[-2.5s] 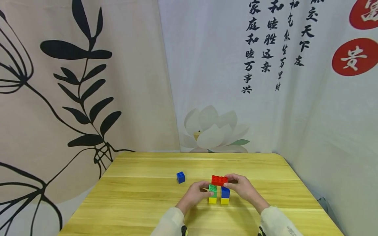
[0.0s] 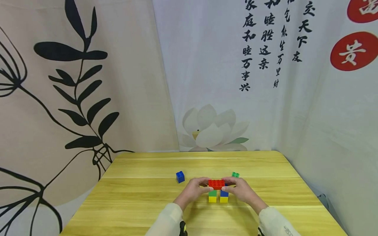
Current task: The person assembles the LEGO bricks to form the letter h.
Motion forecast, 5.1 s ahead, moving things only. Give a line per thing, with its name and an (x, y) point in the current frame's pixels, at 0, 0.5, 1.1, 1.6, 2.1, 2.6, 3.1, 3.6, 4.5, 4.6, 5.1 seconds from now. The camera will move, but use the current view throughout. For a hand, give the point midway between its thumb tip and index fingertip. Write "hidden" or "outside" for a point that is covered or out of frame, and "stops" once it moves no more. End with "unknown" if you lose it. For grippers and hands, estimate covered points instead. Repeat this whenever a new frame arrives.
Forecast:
long red brick: (216, 185) (217, 185) (217, 185) (216, 185) (216, 185) (209, 185) (200, 185) (195, 185) stops
green and yellow brick stack: (213, 197) (213, 197) (213, 197) (213, 197) (213, 197) (205, 196) (197, 196) (191, 196) stops
blue and yellow brick stack: (224, 197) (224, 197) (224, 197) (224, 197) (224, 197) (217, 196) (208, 195) (203, 195) stops
left hand: (210, 184) (210, 185) (210, 185) (210, 186) (209, 186) (202, 185) (194, 186) (188, 186) (187, 192) (185, 192) (177, 189)
right hand: (218, 183) (218, 184) (218, 184) (218, 184) (218, 184) (211, 183) (202, 183) (196, 183) (201, 184) stops

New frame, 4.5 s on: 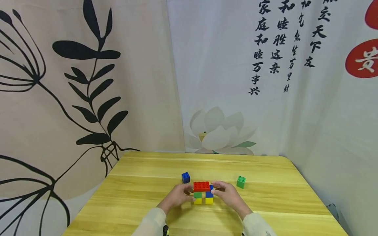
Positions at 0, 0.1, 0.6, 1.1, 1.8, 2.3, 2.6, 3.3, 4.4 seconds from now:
small blue brick: (185, 178) (185, 178) (185, 178) (185, 178) (185, 178) (186, 178) (185, 178) (184, 177) (179, 170)
left hand: (193, 194) (191, 193) (183, 190) (178, 184) (175, 174) (180, 174) (180, 174) (180, 175) (175, 168)

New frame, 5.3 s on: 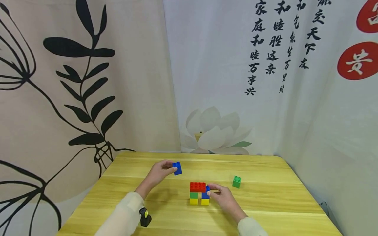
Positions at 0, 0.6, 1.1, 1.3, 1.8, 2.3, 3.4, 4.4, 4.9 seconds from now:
small blue brick: (177, 168) (186, 171) (191, 176) (192, 179) (194, 181) stops
left hand: (173, 165) (182, 169) (187, 174) (188, 176) (190, 178) (190, 179) (190, 180) (190, 184) (190, 185)
right hand: (203, 188) (204, 188) (204, 188) (203, 188) (204, 188) (203, 188) (204, 188) (210, 184) (230, 172)

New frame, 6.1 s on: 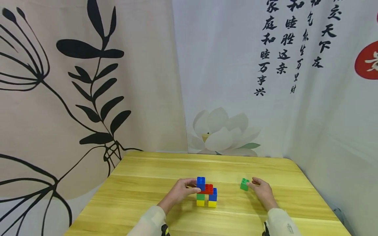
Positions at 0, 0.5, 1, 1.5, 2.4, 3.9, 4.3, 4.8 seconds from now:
small green brick: (245, 184) (245, 184) (245, 185) (245, 185) (240, 182) (234, 179) (230, 178) (227, 176)
right hand: (246, 180) (244, 181) (244, 182) (244, 182) (239, 179) (233, 176) (229, 174) (226, 172)

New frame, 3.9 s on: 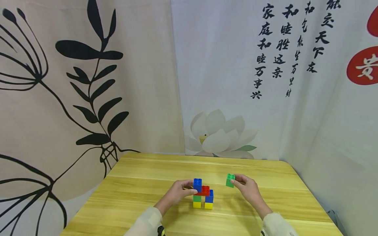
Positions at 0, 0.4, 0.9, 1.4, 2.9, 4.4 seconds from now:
small green brick: (230, 180) (227, 179) (223, 177) (220, 176) (206, 176) (198, 177)
right hand: (229, 177) (226, 175) (222, 174) (218, 173) (204, 172) (196, 174)

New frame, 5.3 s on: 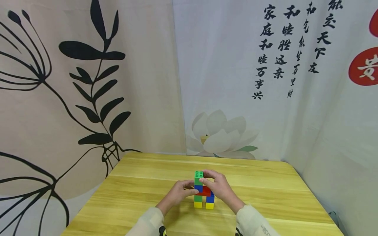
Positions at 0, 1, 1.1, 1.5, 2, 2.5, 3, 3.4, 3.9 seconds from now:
small blue brick: (198, 188) (198, 188) (198, 188) (198, 188) (198, 188) (199, 185) (200, 182) stops
small green brick: (199, 178) (199, 178) (199, 178) (199, 178) (199, 178) (199, 174) stops
right hand: (195, 176) (206, 183) (207, 185) (207, 193) (208, 193) (209, 192) (210, 191) (209, 194) (209, 197)

